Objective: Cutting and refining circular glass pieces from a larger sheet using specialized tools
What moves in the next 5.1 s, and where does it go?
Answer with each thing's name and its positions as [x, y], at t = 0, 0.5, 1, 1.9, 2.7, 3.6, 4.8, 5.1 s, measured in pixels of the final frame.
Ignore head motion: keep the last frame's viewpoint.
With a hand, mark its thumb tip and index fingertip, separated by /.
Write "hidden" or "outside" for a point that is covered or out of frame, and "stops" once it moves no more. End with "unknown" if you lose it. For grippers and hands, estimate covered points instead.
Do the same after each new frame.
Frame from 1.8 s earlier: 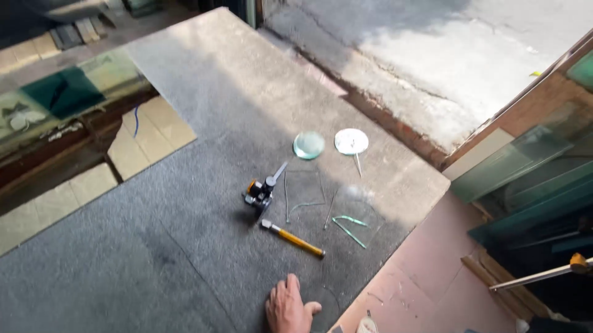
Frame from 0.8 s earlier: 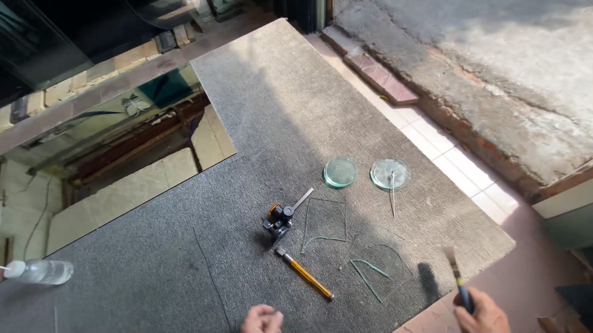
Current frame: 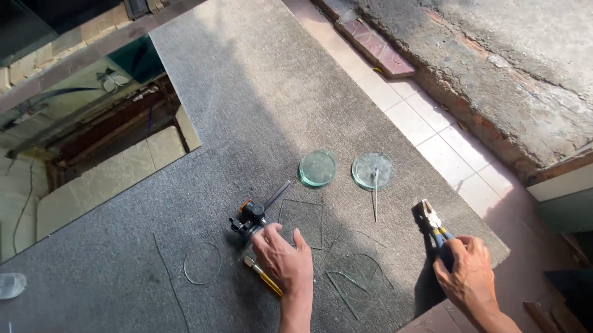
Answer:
blue-handled pliers: [437, 231] [438, 232] [437, 232] outside outside outside outside outside
clear glass piece with scored circle: [357, 264] [357, 264] [358, 271] outside outside outside outside outside
left hand: [300, 231]/[283, 228] [365, 257]/[329, 237] [357, 255]/[354, 247] outside outside outside outside outside/[258, 332]
right hand: [435, 258]/[444, 250] [437, 260]/[443, 252] [439, 261]/[444, 252] outside outside outside outside outside

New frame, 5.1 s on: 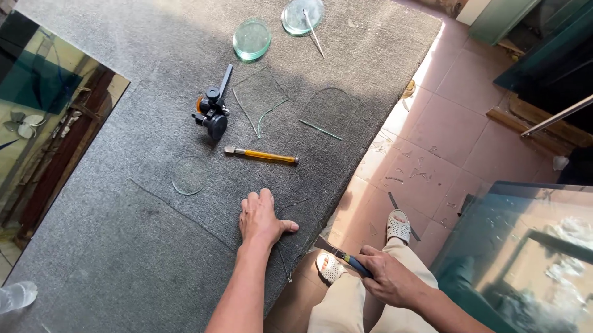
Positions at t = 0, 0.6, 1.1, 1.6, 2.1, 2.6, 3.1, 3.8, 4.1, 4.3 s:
blue-handled pliers: [346, 257] [347, 256] [357, 271] [395, 251] [387, 261] [354, 256] [346, 250] [363, 260] [358, 266] [339, 275]
left hand: [299, 228]/[271, 203] [298, 228]/[272, 202] [298, 225]/[273, 208] [299, 223]/[267, 221] [296, 219]/[287, 213] [301, 219]/[270, 205] stops
right hand: [370, 276]/[363, 277] [371, 274]/[367, 275] [384, 290]/[378, 290] [408, 269]/[407, 273] [411, 281]/[394, 279] [378, 274]/[363, 272] [372, 269]/[372, 271] [386, 275]/[385, 277] [381, 282]/[380, 284] [363, 290]/[363, 292]

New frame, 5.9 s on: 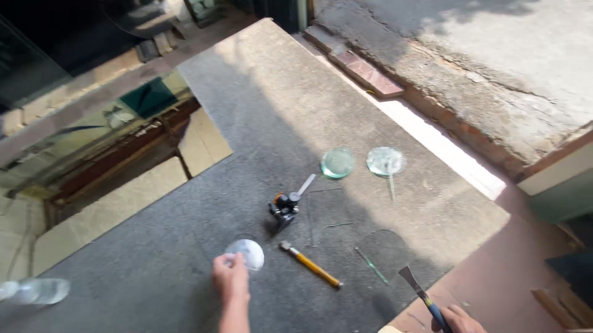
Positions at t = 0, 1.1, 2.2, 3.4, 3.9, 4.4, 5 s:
blue-handled pliers: [425, 299] [445, 222] stops
yellow glass cutter: [311, 265] [311, 265] [379, 297] outside outside outside outside
clear glass piece with rounded edge: [381, 255] [375, 279] [307, 306] [296, 309] [296, 308] [298, 310] [308, 328]
left hand: [239, 256]/[234, 259] [373, 267]/[371, 263] [297, 310]/[276, 295] [290, 299]/[272, 300] [291, 299]/[272, 301] [292, 299]/[273, 302] [311, 313]/[300, 304]
right hand: [426, 326]/[435, 328] [449, 246]/[454, 233] [364, 298]/[358, 297] [336, 330]/[335, 328] [331, 329]/outside [330, 329]/outside outside

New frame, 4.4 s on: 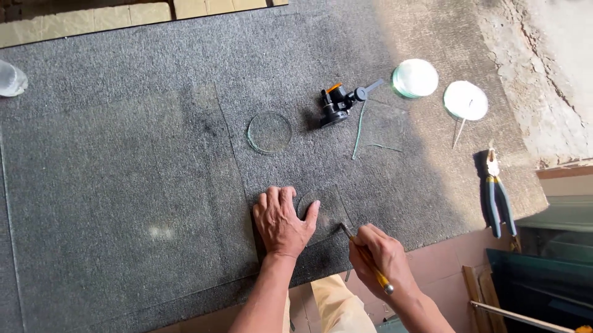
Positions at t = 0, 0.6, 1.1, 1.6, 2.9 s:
yellow glass cutter: [367, 258] [432, 288] outside outside outside
clear glass piece with rounded edge: [321, 214] [316, 235] [371, 287] [407, 312] outside
left hand: [317, 201]/[294, 196] [323, 221]/[313, 209] [371, 287]/[365, 286] [407, 315]/[400, 315] [418, 329]/[413, 331]
right hand: [355, 243]/[368, 253] [424, 287]/[406, 288] outside outside outside

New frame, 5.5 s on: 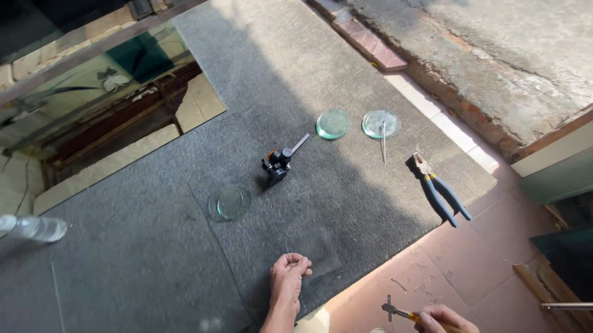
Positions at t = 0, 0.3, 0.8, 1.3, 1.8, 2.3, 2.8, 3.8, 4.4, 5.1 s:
yellow glass cutter: [422, 320] [417, 304] [371, 298] [351, 310] [337, 311] [335, 310] [383, 316] [438, 307] [439, 301] [415, 322]
squarish glass piece with curved notch: [312, 253] [308, 277] [276, 272] [264, 265] [264, 266] [271, 270] [301, 271] [413, 264] [405, 259] [299, 269]
left hand: [306, 260]/[303, 260] [302, 272]/[297, 279] [292, 261]/[270, 248] [290, 258]/[269, 247] [290, 258]/[269, 247] [292, 259]/[269, 253] [315, 271]/[284, 273] [367, 275]/[360, 273] [361, 276]/[355, 273] [287, 246]/[292, 256]
right hand: [419, 311]/[413, 319] [398, 294]/[388, 296] [351, 286]/[350, 288] [333, 295]/[334, 300] [325, 299]/[330, 306] [329, 299]/[337, 306] [361, 321]/[360, 309] [456, 299]/[426, 295] [454, 295]/[429, 294] [409, 314]/[408, 293]

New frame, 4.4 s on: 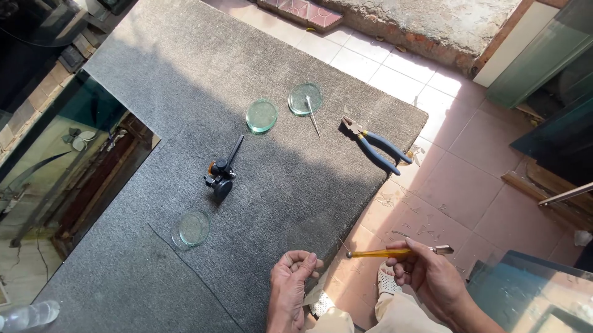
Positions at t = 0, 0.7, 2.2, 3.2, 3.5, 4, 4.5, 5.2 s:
yellow glass cutter: [398, 253] [381, 280] [292, 259] [282, 267] [296, 267] [370, 220] [406, 270] [394, 303]
squarish glass piece with curved notch: [315, 240] [264, 268] [247, 259] [244, 258] [251, 250] [270, 253] [284, 262] [310, 274]
left hand: [317, 257]/[311, 256] [252, 250]/[259, 258] [245, 272]/[229, 278] [244, 269]/[229, 276] [254, 257]/[236, 266] [272, 245]/[244, 254] [290, 265]/[283, 271] [318, 287]/[308, 290]
right hand: [410, 242]/[389, 248] [372, 275]/[371, 254] [278, 272]/[292, 275] [272, 273]/[280, 268] [285, 269]/[291, 267] [371, 233]/[366, 206] [407, 258]/[391, 257] [418, 308]/[397, 296]

